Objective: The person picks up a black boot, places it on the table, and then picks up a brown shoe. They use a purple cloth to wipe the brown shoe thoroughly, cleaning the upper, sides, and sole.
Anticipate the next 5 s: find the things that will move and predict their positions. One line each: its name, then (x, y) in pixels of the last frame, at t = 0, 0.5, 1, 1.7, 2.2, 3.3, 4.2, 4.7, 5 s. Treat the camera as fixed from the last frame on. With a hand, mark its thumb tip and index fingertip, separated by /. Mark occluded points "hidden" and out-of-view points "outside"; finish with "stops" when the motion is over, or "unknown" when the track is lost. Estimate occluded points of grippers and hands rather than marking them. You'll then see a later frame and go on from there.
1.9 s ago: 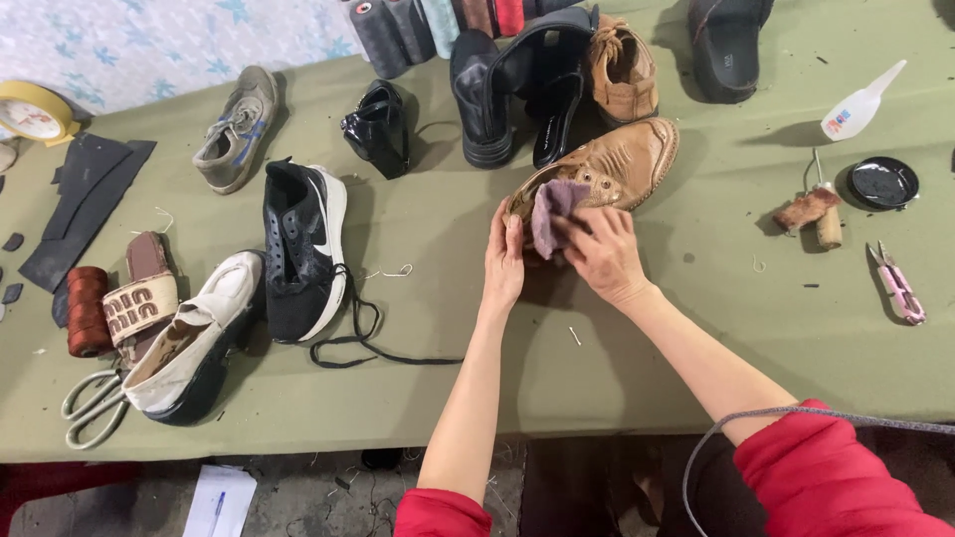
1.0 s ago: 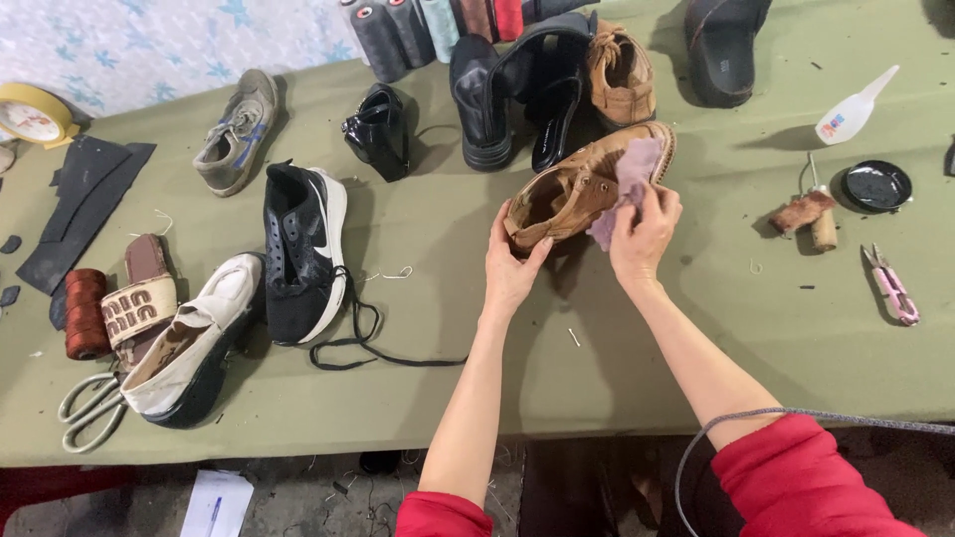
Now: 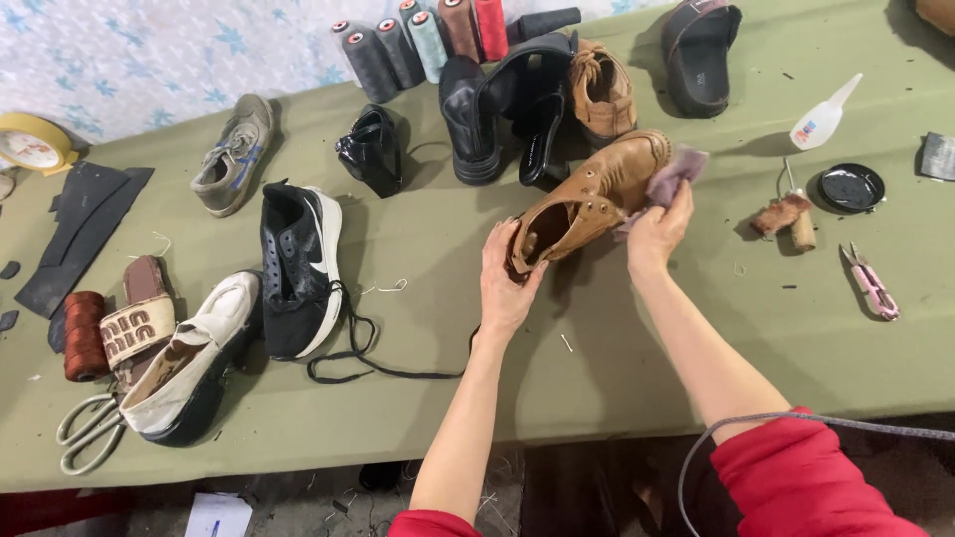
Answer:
purple cloth: (671, 179) (643, 161) (696, 170) (591, 166) (636, 164) (563, 198) (579, 174) (539, 231) (534, 236)
left hand: (546, 261)/(514, 221) (547, 264)/(515, 225) (541, 276)/(532, 227) (542, 274)/(534, 232) (546, 270)/(533, 230) (541, 276)/(536, 243) (539, 274)/(513, 242) (525, 268)/(493, 249) (527, 270)/(486, 244)
right hand: (662, 214)/(686, 180) (645, 213)/(657, 162) (681, 215)/(682, 181) (624, 199)/(598, 168) (648, 213)/(639, 166) (567, 217)/(572, 203) (587, 205)/(580, 187) (513, 265)/(508, 250) (499, 273)/(502, 265)

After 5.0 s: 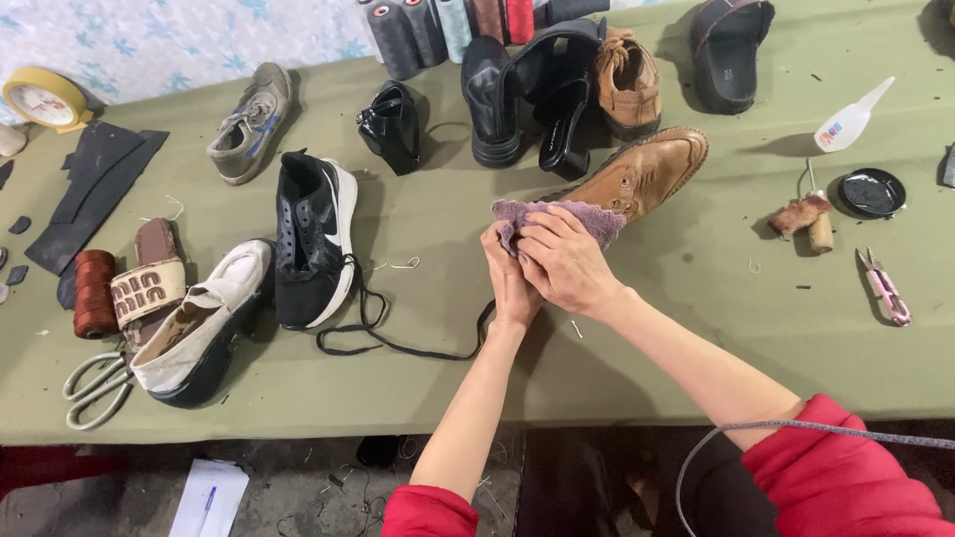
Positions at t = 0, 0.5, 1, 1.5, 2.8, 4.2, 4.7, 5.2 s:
brown leather shoe without laces: (615, 185) (621, 175) (610, 199) (610, 204) (595, 188) stops
purple cloth: (555, 219) (548, 193) (639, 145) (625, 156) (637, 128) (606, 175) (607, 168) (645, 144)
left hand: (545, 254)/(506, 224) (550, 260)/(504, 214) (556, 268)/(539, 221) (557, 261)/(539, 222) (569, 252)/(520, 212) stops
right hand: (517, 254)/(521, 247) (557, 215)/(556, 205) (660, 151)/(649, 146) (634, 185)/(622, 159) (647, 156)/(652, 125) (610, 181)/(610, 178) (623, 192)/(614, 182) (655, 183)/(657, 141)

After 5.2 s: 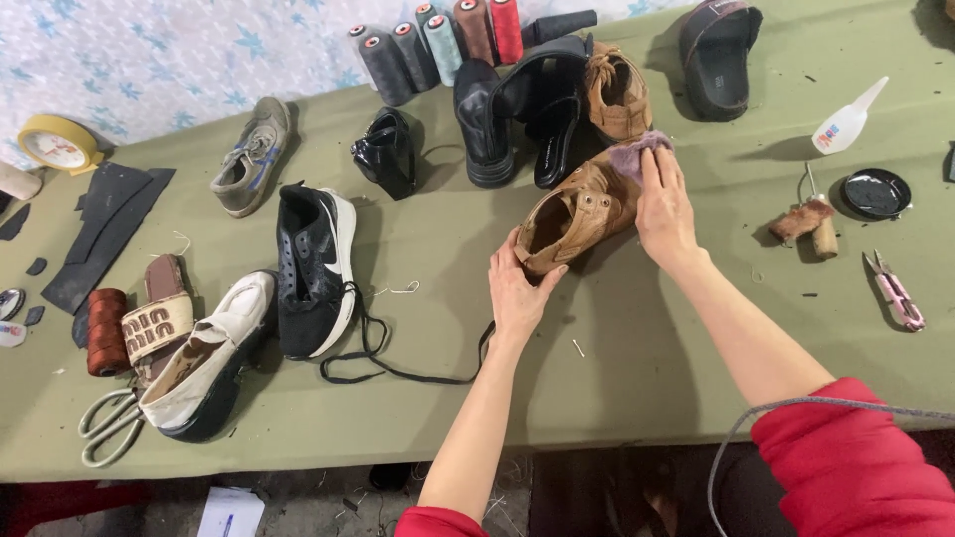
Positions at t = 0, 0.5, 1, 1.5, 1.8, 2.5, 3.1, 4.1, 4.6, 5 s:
brown leather shoe without laces: (589, 207) (588, 206) (599, 189) (601, 188) (605, 184) (598, 192) (594, 201) (598, 188) (589, 208) (586, 210)
purple cloth: (637, 157) (633, 188) (576, 220) (573, 224) (576, 219) (567, 236) (552, 252) (577, 220) (628, 194) (626, 169)
left hand: (567, 270)/(518, 229) (567, 268)/(513, 229) (559, 272)/(511, 229) (559, 273)/(511, 230) (562, 271)/(512, 230) (552, 277)/(511, 229) (548, 270)/(508, 227) (566, 271)/(515, 230) stops
right hand: (649, 194)/(649, 154) (632, 239)/(637, 197) (556, 269)/(572, 228) (554, 274)/(570, 225) (566, 264)/(573, 216) (547, 303)/(559, 245) (556, 307)/(545, 267) (590, 264)/(575, 231) (647, 220)/(637, 182) (611, 201)/(618, 169)

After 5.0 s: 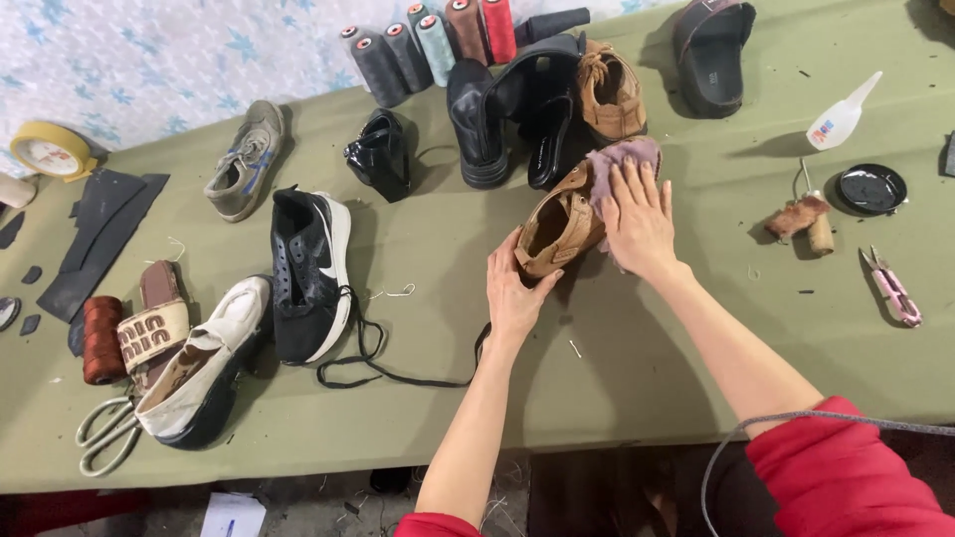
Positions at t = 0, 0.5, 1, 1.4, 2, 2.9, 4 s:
brown leather shoe without laces: (580, 210) (590, 210) (625, 223) (633, 207) (610, 221) (581, 219) (565, 223)
purple cloth: (621, 169) (648, 166) (736, 166) (592, 233) (617, 186) (613, 227) (586, 191)
left hand: (562, 275)/(520, 230) (565, 277)/(526, 229) (565, 274)/(582, 250) (568, 277)/(576, 259) (547, 274)/(547, 235) (567, 273)/(507, 230) (562, 270)/(507, 234)
right hand: (606, 201)/(612, 169) (645, 191)/(663, 153) (724, 197)/(711, 186) (615, 250)/(591, 228) (631, 217)/(609, 197) (624, 227)/(607, 210) (597, 211)/(590, 180)

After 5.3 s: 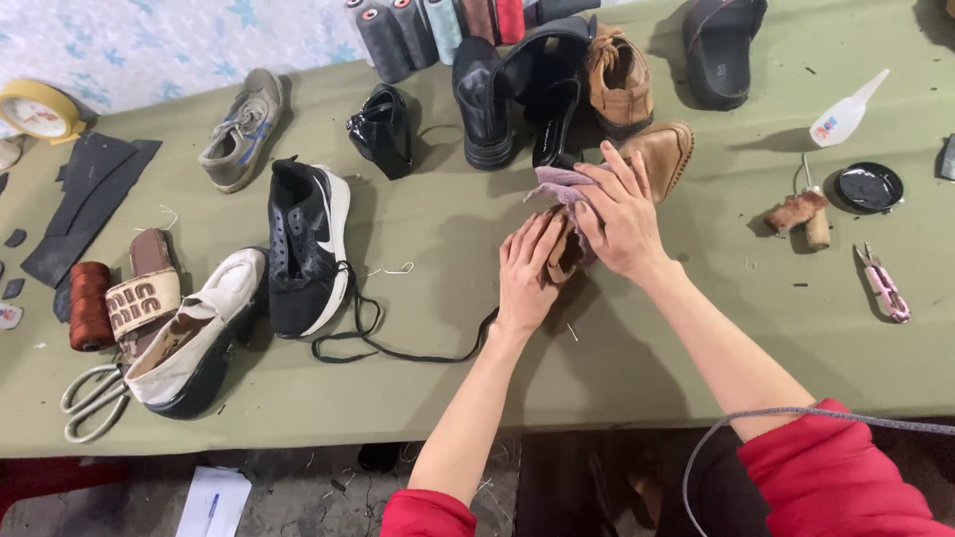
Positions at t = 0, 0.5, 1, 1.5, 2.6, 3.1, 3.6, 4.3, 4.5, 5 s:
brown leather shoe without laces: (615, 191) (597, 198) (601, 192) (596, 195) (589, 199) (591, 198) (593, 191) (597, 197) stops
purple cloth: (566, 186) (625, 154) (629, 138) (628, 172) (710, 98) (724, 99) stops
small brown wax block: (794, 212) (794, 212) (794, 212) (794, 212) (794, 212) (794, 212) (794, 212) (789, 211) (815, 207) (858, 210)
left hand: (554, 260)/(560, 219) (580, 264)/(552, 214) (578, 265)/(548, 213) (578, 264)/(529, 211) (574, 254)/(519, 213) (575, 258)/(522, 214) (577, 252)/(525, 210) (578, 255)/(524, 215) (578, 255)/(525, 214) (574, 254)/(532, 235)
right hand: (574, 203)/(573, 189) (645, 164)/(636, 152) (615, 179)/(625, 138) (615, 212)/(624, 186) (697, 182)/(694, 154) unknown

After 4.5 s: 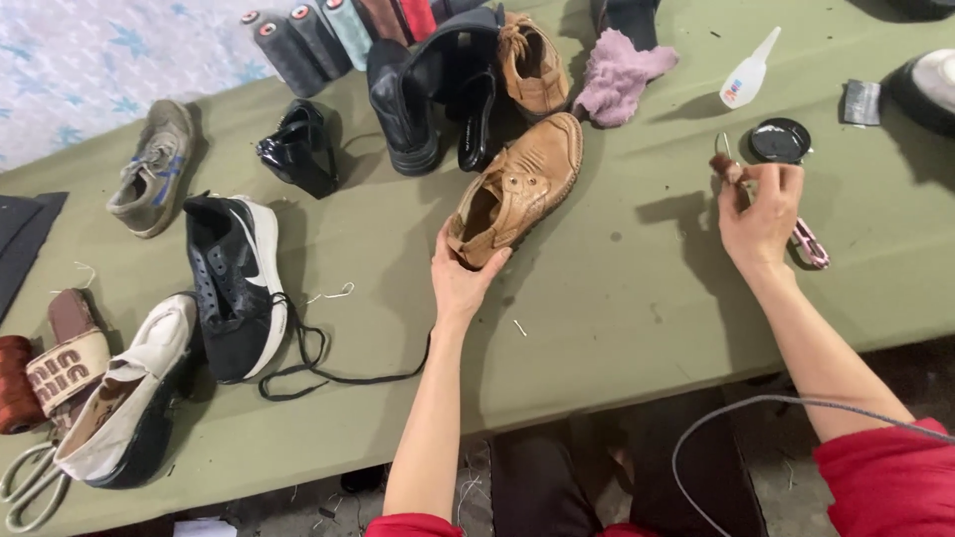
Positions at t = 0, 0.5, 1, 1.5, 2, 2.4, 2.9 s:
brown leather shoe without laces: (516, 189) (513, 198) (529, 207) (513, 205) stops
awl with wooden handle: (736, 186) (736, 186) (736, 186) (736, 186) (736, 186) (747, 185) (616, 171)
small brown wax block: (727, 169) (764, 166) (824, 172) (800, 156) (829, 158) (833, 177) (833, 177)
left hand: (508, 251)/(452, 216) (501, 252)/(461, 237) (499, 254)/(472, 229) (485, 246)/(462, 234) (472, 238)/(454, 230) (480, 245)/(457, 234) (470, 238)/(455, 226)
right hand: (738, 184)/(749, 181) (782, 185)/(786, 165) (822, 200)/(844, 175) (794, 178)/(799, 154) (783, 186)/(790, 166) (746, 195)/(762, 184) (639, 168)/(637, 168)

